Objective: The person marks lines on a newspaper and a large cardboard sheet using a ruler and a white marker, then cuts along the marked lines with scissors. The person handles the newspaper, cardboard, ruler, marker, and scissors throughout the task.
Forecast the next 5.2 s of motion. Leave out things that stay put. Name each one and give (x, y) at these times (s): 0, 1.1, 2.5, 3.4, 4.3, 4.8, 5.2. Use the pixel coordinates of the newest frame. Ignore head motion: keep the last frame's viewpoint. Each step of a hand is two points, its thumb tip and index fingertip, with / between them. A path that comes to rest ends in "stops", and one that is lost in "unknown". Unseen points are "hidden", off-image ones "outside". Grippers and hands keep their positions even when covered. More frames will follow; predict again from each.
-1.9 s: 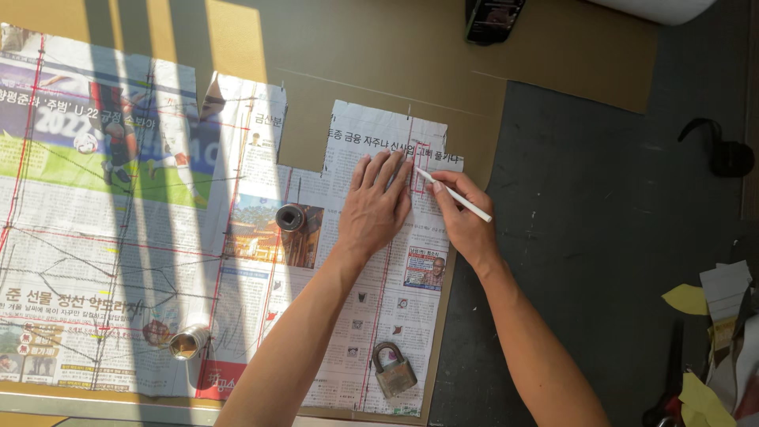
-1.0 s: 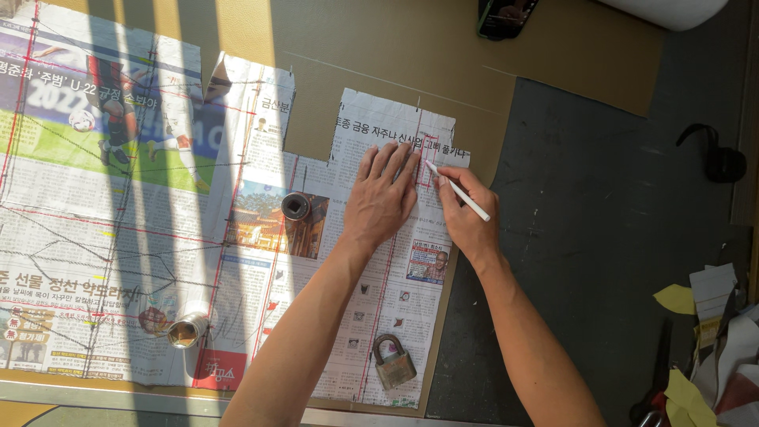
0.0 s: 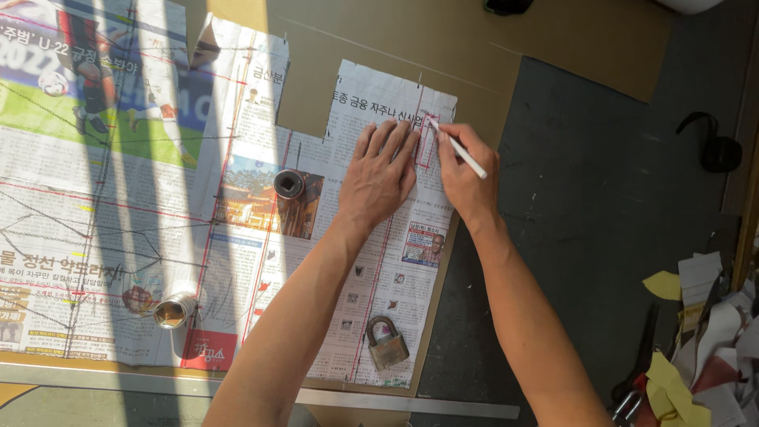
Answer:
white marker pencil: (458, 148) (458, 177) (455, 175) (452, 380) (457, 386) (476, 374) (455, 376)
long metal ruler: (202, 387) (202, 387) (202, 387) (201, 424) (213, 359) (332, 171) (347, 157)
left hand: (410, 169)/(413, 134) (411, 164)/(412, 130) (408, 162)/(410, 128) (409, 152)/(409, 124) (413, 149)/(399, 130) stops
right hand: (442, 141)/(441, 134) (438, 171)/(434, 164) (440, 162)/(442, 144) (431, 408)/(437, 387) (433, 401)/(435, 400) (455, 372)/(458, 369) (433, 371)/(433, 364)

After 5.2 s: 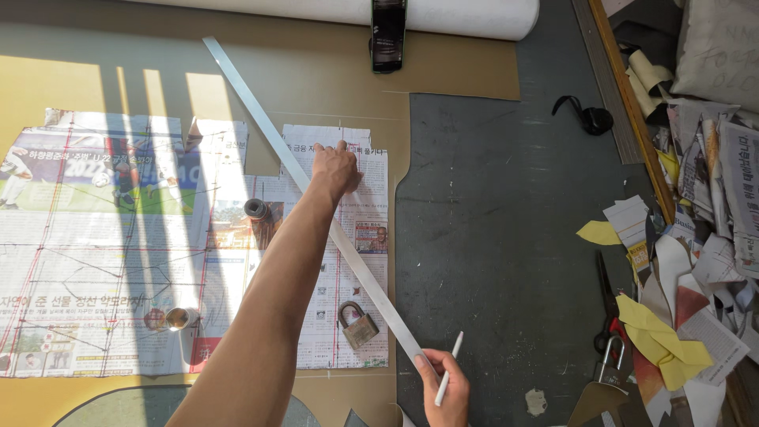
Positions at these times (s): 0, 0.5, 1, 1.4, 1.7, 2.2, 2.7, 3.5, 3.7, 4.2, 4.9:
white marker pencil: (449, 369) (374, 364) (401, 304) (454, 254) stops
long metal ruler: (302, 184) (208, 240) (188, 223) stops
scissors with red and black handles: (608, 306) (608, 306) (608, 306) (608, 306) (608, 306) (612, 296) (604, 292) (619, 294) (625, 302) (620, 300) (552, 262)
left hand: (361, 175)/(345, 165) (359, 176)/(344, 163) (366, 187)/(346, 159) (353, 172)/(342, 145) (364, 175)/(368, 148) (365, 169)/(360, 149) (362, 159)/(357, 138) (374, 161)/(369, 139) (375, 160)/(370, 139) (373, 162)/(369, 143) (373, 165)/(368, 146)
right hand: (419, 358)/(420, 354) (342, 375)/(346, 346) (390, 309)/(377, 279) (531, 289)/(530, 258) (598, 341)/(611, 325) (611, 357)/(625, 339) (609, 342)/(618, 327) (615, 342)/(632, 322) (618, 349)/(643, 335) (612, 324)/(634, 325) (560, 284)/(574, 272)

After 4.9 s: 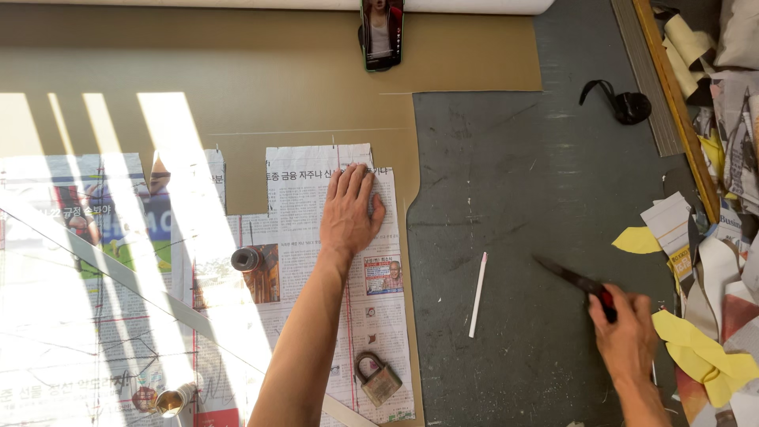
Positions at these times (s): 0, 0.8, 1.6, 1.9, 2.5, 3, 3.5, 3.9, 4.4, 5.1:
scissors with red and black handles: (584, 283) (527, 309) (409, 307) (401, 289) (400, 282) (400, 280) (396, 261) (395, 244) (393, 230) (398, 222)
left hand: (376, 196)/(368, 173) (388, 206)/(377, 174) (390, 211)/(383, 178) (389, 211)/(383, 178) (388, 211)/(382, 179) (388, 211)/(382, 179) (384, 209)/(380, 178) (382, 209)/(378, 178) (381, 208)/(376, 177) (379, 206)/(368, 184)
right hand: (592, 304)/(606, 290) (533, 373)/(516, 334) (396, 345)/(407, 339) (392, 327)/(402, 325) (391, 323)/(404, 319) (392, 319)/(404, 318) (389, 301)/(399, 301) (385, 282)/(396, 282) (384, 264)/(394, 266) (395, 257)/(398, 265)

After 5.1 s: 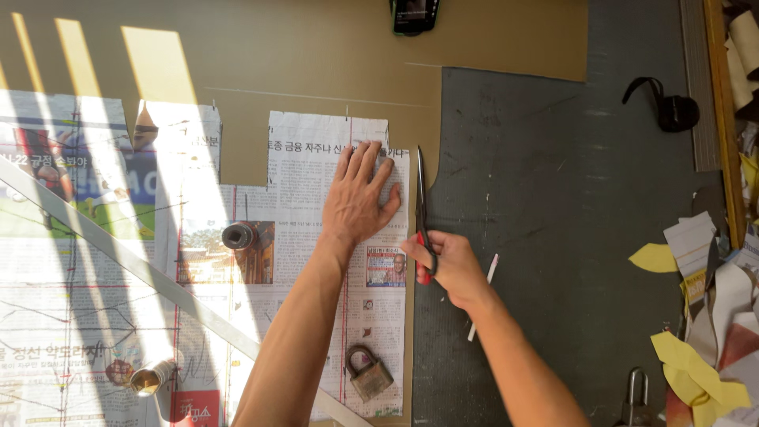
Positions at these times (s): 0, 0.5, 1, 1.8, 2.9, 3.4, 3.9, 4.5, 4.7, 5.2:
scissors with red and black handles: (421, 218) (487, 155) (486, 148) (483, 150) (470, 148) (470, 148) (470, 150) (452, 189) (432, 214) (397, 217)
left hand: (395, 188)/(386, 161) (397, 186)/(393, 153) (397, 189)/(395, 160) (396, 189)/(391, 156) (396, 189)/(388, 155) (396, 189)/(387, 154) (395, 189)/(386, 154) (391, 188)/(379, 150) (390, 188)/(380, 147) (375, 188)/(376, 153)
right hand: (405, 247)/(406, 254) (512, 190)/(502, 181) (514, 175)/(503, 164) (508, 181)/(503, 170) (500, 182)/(494, 166) (497, 179)/(494, 166) (496, 181)/(495, 169) (468, 224)/(468, 219) (432, 245)/(434, 245) (383, 243)/(387, 248)

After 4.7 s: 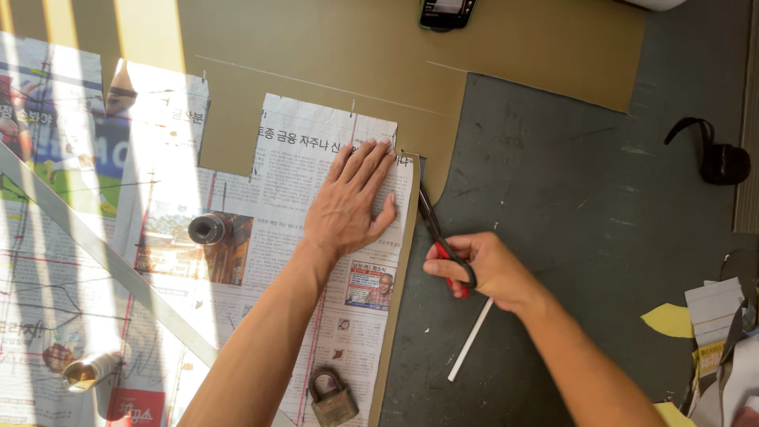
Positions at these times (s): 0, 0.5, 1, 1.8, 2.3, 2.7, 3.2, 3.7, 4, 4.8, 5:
scissors with red and black handles: (435, 232) (395, 230) (392, 216) (395, 199) (395, 187) (395, 181) (481, 237) (522, 335) (518, 333) (530, 329) (530, 330)
left hand: (392, 196)/(389, 148) (376, 193)/(383, 154) (374, 193)/(379, 152) (375, 192)/(380, 154) (374, 193)/(379, 155) (380, 196)/(379, 155) (380, 188)/(385, 150) (381, 188)/(386, 150) (380, 186)/(385, 147) (252, 414)/(249, 388) outside/(235, 406)
right hand: (429, 267)/(431, 266) (375, 257)/(378, 261) (368, 243)/(375, 248) (367, 223)/(376, 229) (367, 211)/(376, 219) (368, 207)/(375, 215) (453, 274)/(459, 270) (494, 358)/(496, 354) (489, 353)/(491, 352) (496, 367)/(536, 356) (498, 367)/(543, 343)

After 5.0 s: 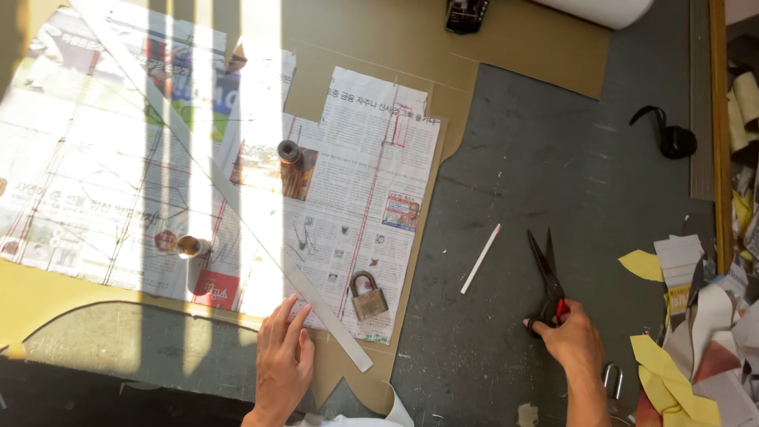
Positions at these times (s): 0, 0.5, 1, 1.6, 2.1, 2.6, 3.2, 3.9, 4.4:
long metal ruler: (211, 172) (211, 172) (211, 172) (211, 172) (211, 172) (211, 172) (211, 172) (220, 179) (233, 198)
left hand: (306, 333)/(306, 304) (300, 345)/(297, 318) (299, 347)/(295, 321) (294, 347)/(292, 319) stops
right hand: (526, 319)/(566, 300) (538, 301)/(563, 287) (479, 305)/(487, 285) (365, 352)/(368, 343) (429, 286)/(430, 282) (379, 287)/(381, 283) (301, 285)/(312, 261) (290, 280)/(307, 270) (295, 272)/(306, 260)

